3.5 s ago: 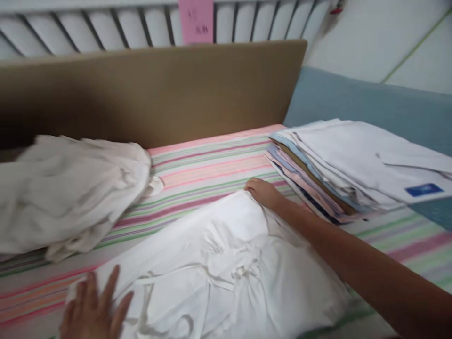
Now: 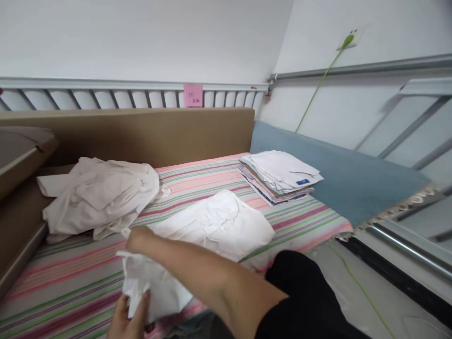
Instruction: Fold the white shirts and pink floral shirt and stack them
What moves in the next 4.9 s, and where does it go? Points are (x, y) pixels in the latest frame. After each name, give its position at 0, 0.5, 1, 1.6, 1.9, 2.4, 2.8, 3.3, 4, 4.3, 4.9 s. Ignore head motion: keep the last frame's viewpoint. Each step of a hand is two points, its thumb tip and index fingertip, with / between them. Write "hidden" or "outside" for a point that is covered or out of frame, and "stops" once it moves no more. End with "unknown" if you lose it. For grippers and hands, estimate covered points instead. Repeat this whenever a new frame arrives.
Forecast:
white shirt with ties: (201, 235) (225, 220) (228, 224) (231, 221) (232, 222) (231, 227) (230, 223) (227, 227) (231, 228) stops
right hand: (127, 249)/(129, 245) (226, 192)/(224, 188) unknown

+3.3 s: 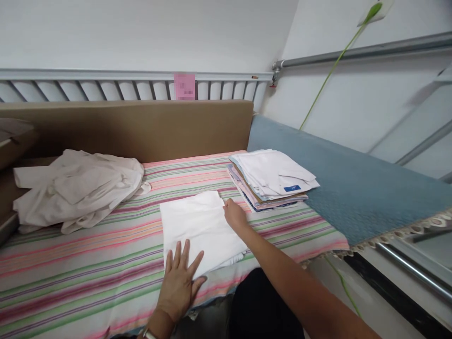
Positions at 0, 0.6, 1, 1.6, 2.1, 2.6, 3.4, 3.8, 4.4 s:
white shirt with ties: (201, 231) (200, 233) (200, 233) (200, 233) (200, 233) (198, 235) (202, 236) (202, 230) (197, 241)
left hand: (201, 274)/(203, 251) (202, 262)/(202, 241) (201, 265)/(204, 244) (201, 261)/(205, 243) (181, 234)/(176, 220) (219, 258)/(224, 238) (204, 234)/(206, 219) (218, 241)/(219, 223) (185, 215)/(183, 205)
right hand: (225, 206)/(225, 207) (186, 226)/(183, 215) (174, 204)/(176, 198) (162, 208)/(162, 204) (188, 237)/(190, 219) (219, 203)/(222, 205) (222, 197)/(221, 197) (217, 191)/(219, 193) (191, 199)/(193, 191)

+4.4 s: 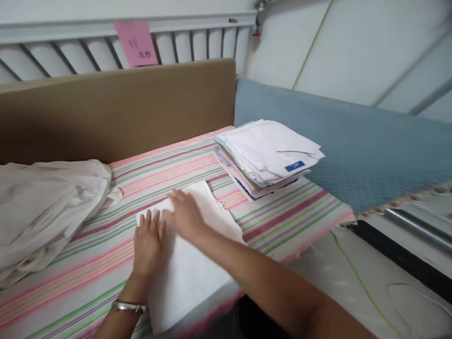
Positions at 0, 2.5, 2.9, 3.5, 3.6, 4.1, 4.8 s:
white shirt with ties: (189, 256) (125, 255) (168, 260) (171, 257) (170, 261) (169, 252) (177, 261)
right hand: (172, 207)/(174, 194) (157, 230)/(154, 216) (203, 225)/(206, 210) (127, 319)/(126, 288) (129, 320)/(128, 293) (134, 291)/(129, 272) (138, 209)/(139, 204)

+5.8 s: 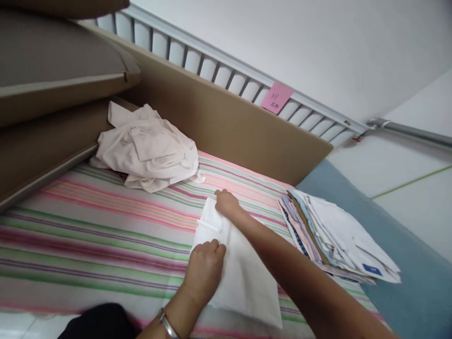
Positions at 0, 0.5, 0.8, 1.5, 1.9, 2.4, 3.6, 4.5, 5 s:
white shirt with ties: (237, 266) (238, 264) (237, 264) (229, 264) (229, 260) (227, 261) (241, 263) (235, 263) (223, 260)
left hand: (216, 252)/(220, 257) (218, 252)/(220, 256) (220, 254)/(223, 260) (203, 219)/(206, 219) (221, 203)/(223, 199) (220, 206)/(219, 204) (207, 237)/(200, 243) (200, 247)/(194, 248) (216, 205)/(211, 211)
right hand: (219, 206)/(214, 196) (228, 206)/(221, 195) (224, 208)/(220, 198) (224, 202)/(222, 198) (226, 198)/(224, 196) (228, 196)/(225, 193) (233, 210)/(228, 200) (210, 218)/(212, 203) (221, 197)/(221, 198)

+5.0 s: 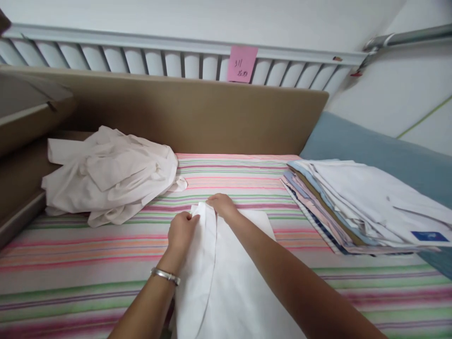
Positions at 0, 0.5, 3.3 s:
white shirt with ties: (226, 278) (231, 276) outside

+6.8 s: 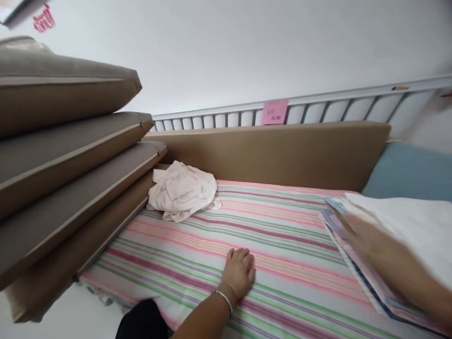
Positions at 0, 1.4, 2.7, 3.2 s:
white collared shirt: (183, 191) (218, 247) (180, 274) (173, 293)

